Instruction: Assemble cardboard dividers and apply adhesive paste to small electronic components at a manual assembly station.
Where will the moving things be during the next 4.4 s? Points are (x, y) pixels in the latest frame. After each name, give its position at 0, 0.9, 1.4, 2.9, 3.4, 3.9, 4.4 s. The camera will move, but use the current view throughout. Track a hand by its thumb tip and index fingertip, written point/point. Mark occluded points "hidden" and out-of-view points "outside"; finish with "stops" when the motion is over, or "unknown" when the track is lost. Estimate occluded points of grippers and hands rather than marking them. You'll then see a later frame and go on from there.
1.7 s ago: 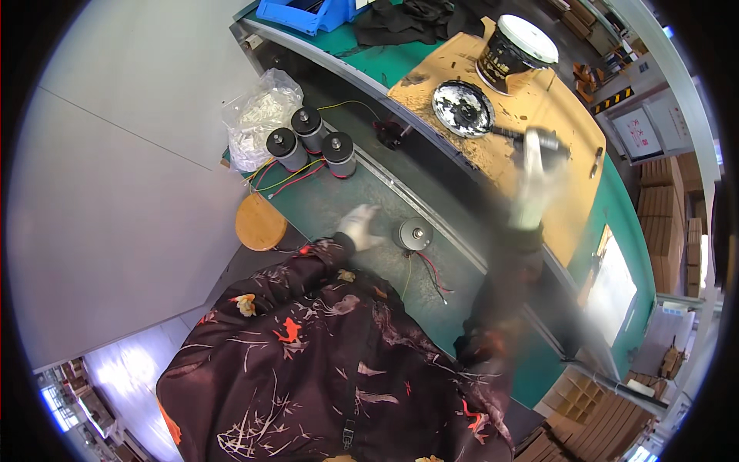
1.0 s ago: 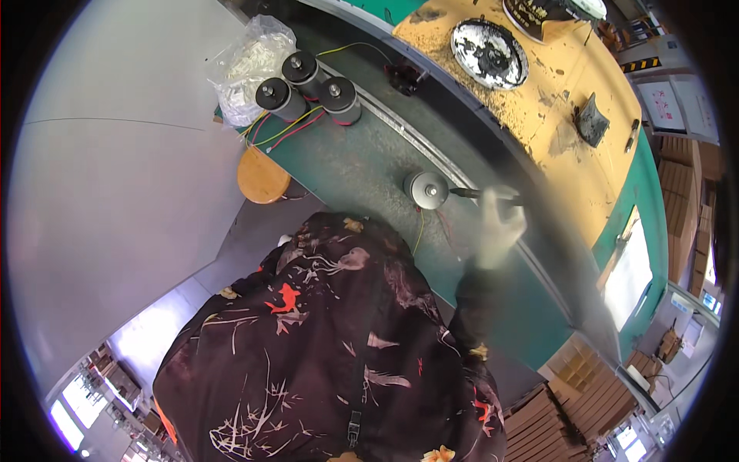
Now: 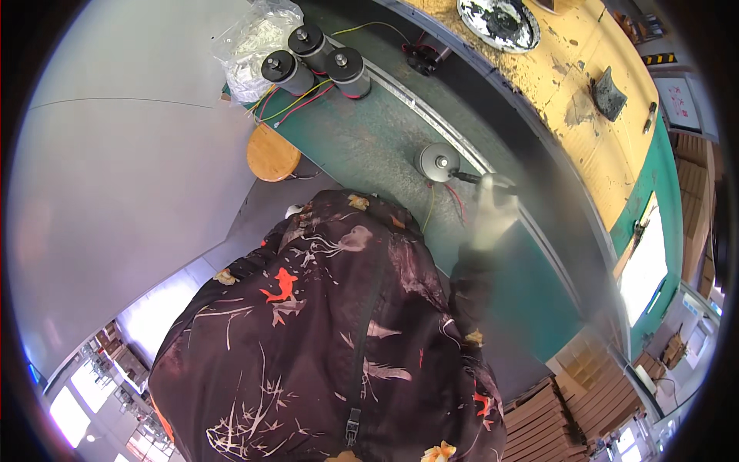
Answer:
silver-topped cylindrical motor with wires: (438, 162) (438, 162) (438, 162) (424, 162) (319, 100) (318, 107) (318, 107)
black paste brush: (480, 181) (511, 140) (481, 179) hidden hidden (589, 111) (602, 124)
right hand: (493, 175)/(495, 177) (521, 129)/(527, 131) (488, 172)/(491, 176) (540, 240)/(526, 233) (539, 217)/(545, 205) (532, 129)/(562, 120) (442, 110)/(461, 88)

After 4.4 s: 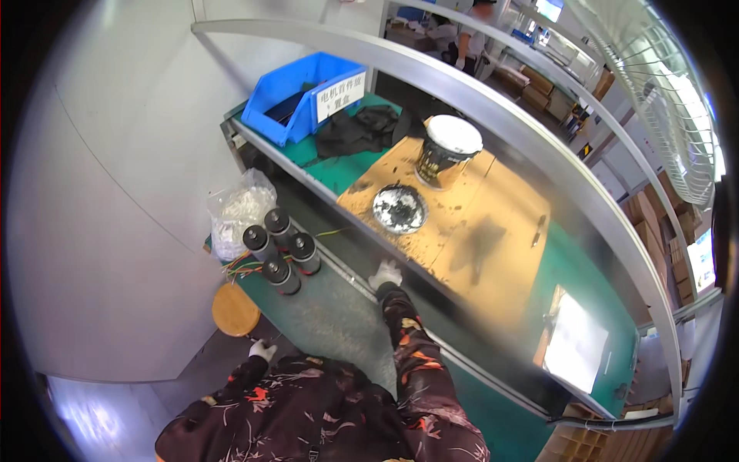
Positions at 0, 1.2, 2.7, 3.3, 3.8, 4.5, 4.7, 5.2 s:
black-ended motor with wires: hidden (374, 351) hidden hidden (455, 400) stops
cardboard divider grid: (583, 445) (583, 445) (583, 445) (613, 458) (630, 447) (629, 433) (634, 437) (649, 443)
left hand: (278, 343)/(270, 341) (395, 332)/(396, 311) (516, 452)/(517, 444) (552, 460)/(554, 454) (580, 432)/(583, 423) (573, 430)/(568, 430) (583, 434)/(578, 435) (613, 448)/(609, 448)
right hand: (377, 278)/(391, 258) (353, 399)/(358, 402) outside outside outside (598, 442)/(597, 442) (607, 444)/(605, 445) (632, 445)/(629, 447)

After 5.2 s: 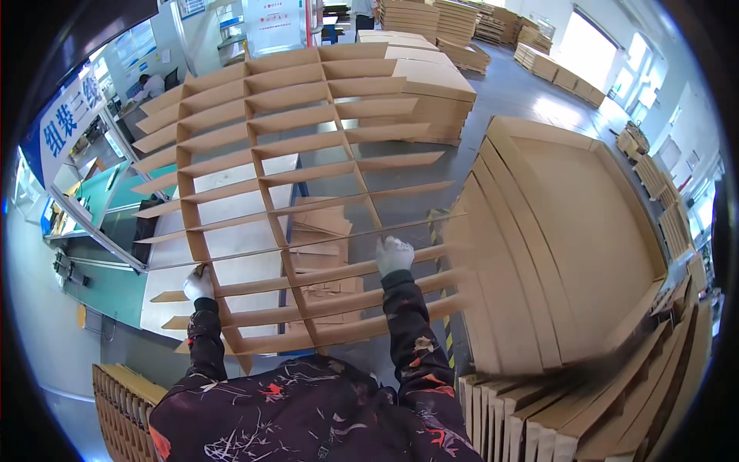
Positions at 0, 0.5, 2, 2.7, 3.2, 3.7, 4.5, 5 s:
cardboard divider grid: (271, 196) (305, 130) (399, 49) (502, 71) (540, 88) (565, 106) (606, 181) (575, 212)
left hand: (206, 266)/(201, 269) (238, 201)/(231, 209) (365, 34)/(363, 35) (466, 42)/(464, 41) (510, 51)/(509, 51) (536, 64)/(535, 64) (600, 122)/(598, 122) (596, 158)/(595, 158)
right hand: (378, 239)/(383, 247) (413, 160)/(416, 167) (454, 51)/(455, 54) (540, 77)/(539, 78) (569, 92)/(569, 92) (586, 104)/(587, 104) (599, 151)/(597, 155) (577, 173)/(573, 173)

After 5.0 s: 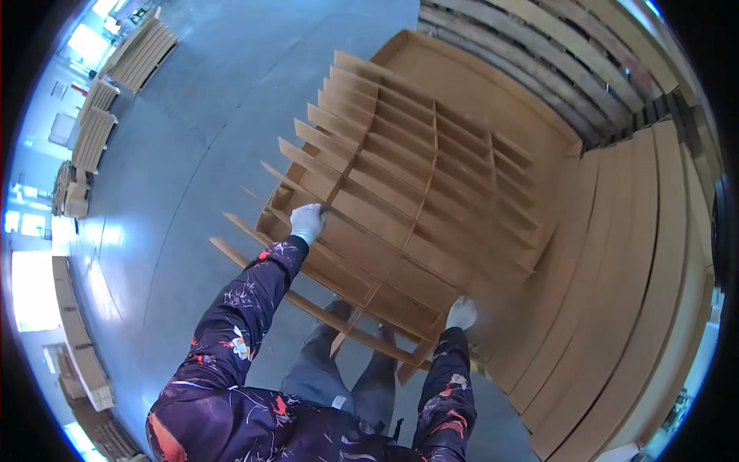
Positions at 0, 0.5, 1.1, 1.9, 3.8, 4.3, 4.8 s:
cardboard divider grid: (416, 214) (403, 228) (418, 211) (411, 232) stops
shallow cardboard tray: (427, 185) (427, 185) (427, 185) (410, 221) (403, 240) stops
left hand: (324, 210)/(319, 209) (316, 208)/(310, 209) (339, 195)/(335, 193) (341, 282)/(346, 274) (219, 323)/(219, 322) (192, 292)/(191, 291) (209, 206)/(208, 208)
right hand: (463, 291)/(465, 301) (436, 311)/(437, 319) (452, 287)/(453, 295) (361, 391)/(363, 393) (342, 351)/(342, 352) (282, 289)/(285, 293) (280, 220)/(286, 226)

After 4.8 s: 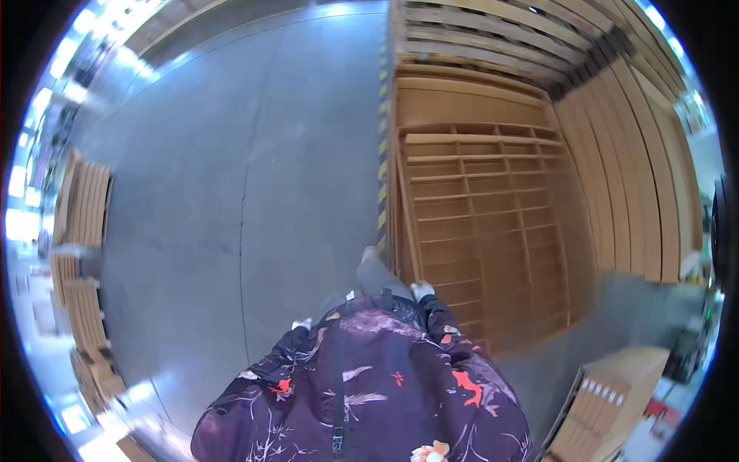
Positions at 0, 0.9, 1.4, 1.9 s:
cardboard divider grid: (491, 237) (503, 192) (499, 195) (503, 201)
left hand: (313, 316)/(309, 318) (374, 145)/(376, 132) (372, 138)/(373, 128) (372, 137)/(375, 127)
right hand: (410, 284)/(413, 285) (487, 150)/(499, 157) (494, 149)/(504, 157) (514, 149)/(528, 154)

